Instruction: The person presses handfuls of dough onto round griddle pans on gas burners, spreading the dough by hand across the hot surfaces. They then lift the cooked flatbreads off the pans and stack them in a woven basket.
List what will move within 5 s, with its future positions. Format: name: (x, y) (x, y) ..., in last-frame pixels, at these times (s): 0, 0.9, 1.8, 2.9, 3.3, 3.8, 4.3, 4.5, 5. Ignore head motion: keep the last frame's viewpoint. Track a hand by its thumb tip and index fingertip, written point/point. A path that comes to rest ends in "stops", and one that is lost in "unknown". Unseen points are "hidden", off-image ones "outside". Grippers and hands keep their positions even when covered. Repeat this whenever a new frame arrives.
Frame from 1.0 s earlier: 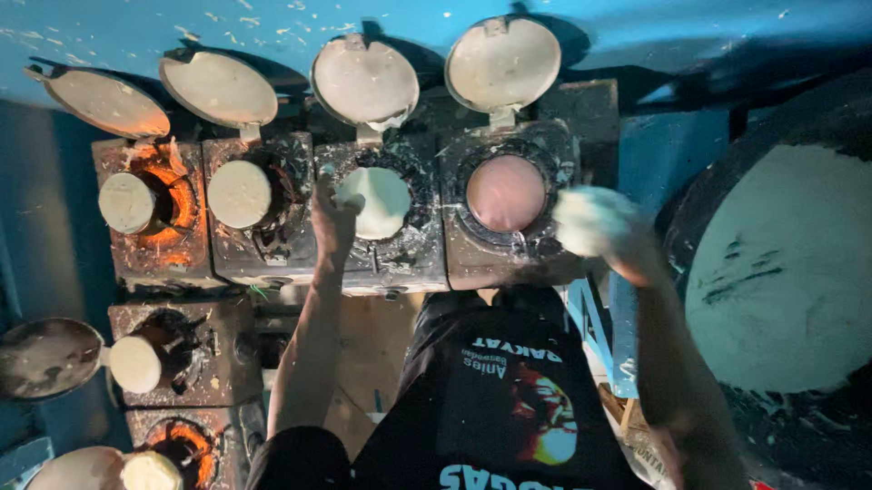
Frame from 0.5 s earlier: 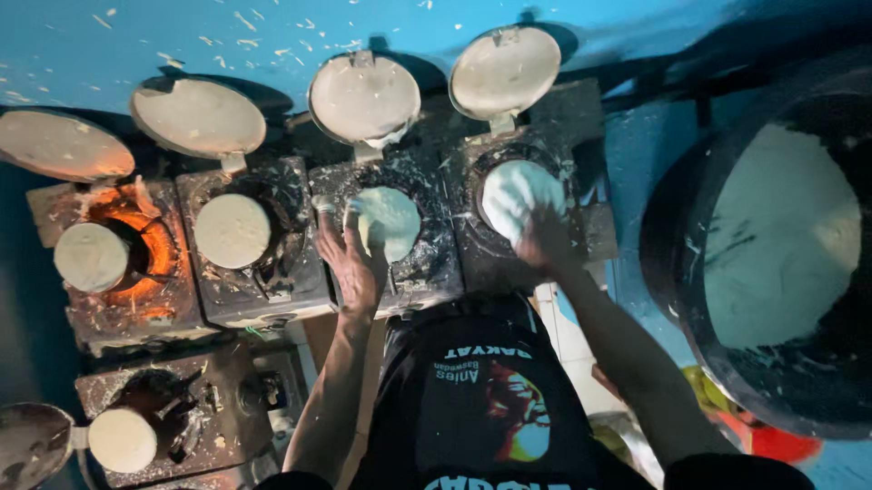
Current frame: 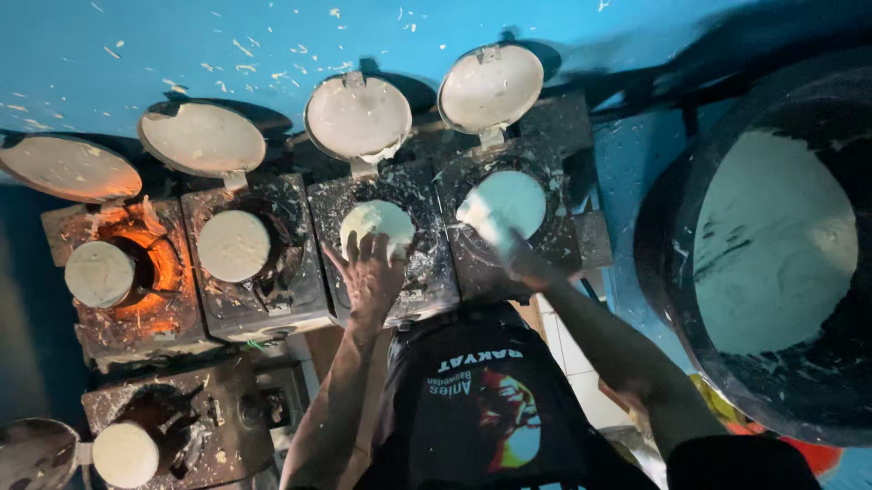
lump of white dough: (488, 215) (584, 149) (432, 247) (390, 229) (357, 231) (426, 212) (340, 218) (240, 234) (265, 226)
thin round flatbread: (377, 230) (378, 235) (213, 214) (230, 244) (231, 244) (216, 239) (21, 444) outside (111, 452)
left hand: (401, 257)/(384, 237) (371, 277)/(382, 250) (228, 230)/(225, 204) (262, 289)/(245, 257) (257, 251)/(247, 244) (246, 247)/(212, 234) (12, 453)/(23, 449) (61, 467)/(31, 472) (153, 474)/(132, 466)
right hand: (486, 239)/(488, 228) (572, 159)/(553, 166) (437, 220)/(423, 232) (360, 237)/(367, 226) (354, 233)/(355, 218) (440, 184)/(418, 192) (322, 189)/(313, 200) (221, 225)/(223, 224) (275, 247)/(257, 230)

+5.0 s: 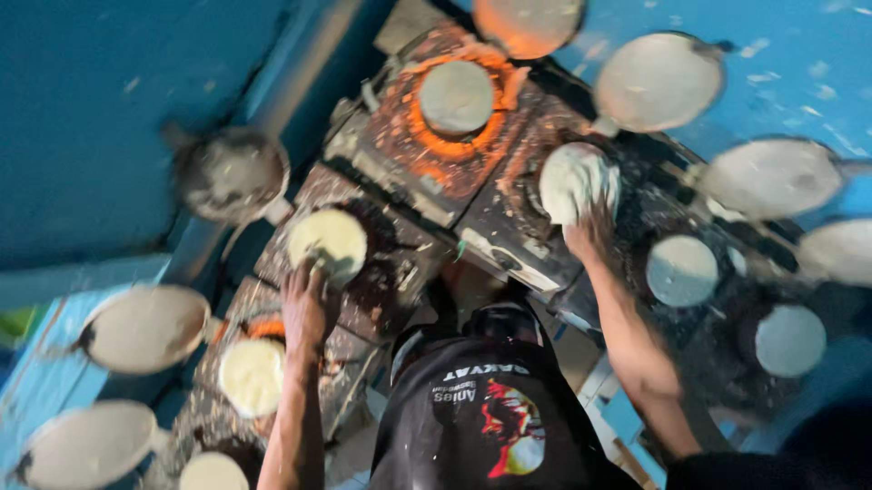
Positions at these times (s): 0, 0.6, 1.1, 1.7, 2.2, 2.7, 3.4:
lump of white dough: (579, 182) (606, 177) (581, 176) (640, 191) (584, 141) (442, 98) (445, 108)
thin round flatbread: (456, 97) (456, 97) (456, 97) (459, 96) (339, 107) (327, 245) (329, 245)
left hand: (334, 288)/(326, 268) (339, 289)/(323, 258) (386, 233)/(374, 203) (517, 110)/(483, 72) (324, 105)/(319, 94) (346, 278)/(333, 258) (353, 266)/(336, 248)
right hand: (567, 203)/(567, 177) (567, 190)/(574, 163) (560, 184)/(568, 160) (689, 177)/(670, 164) (586, 113)/(563, 117) (417, 117)/(412, 80) (432, 131)/(424, 102)

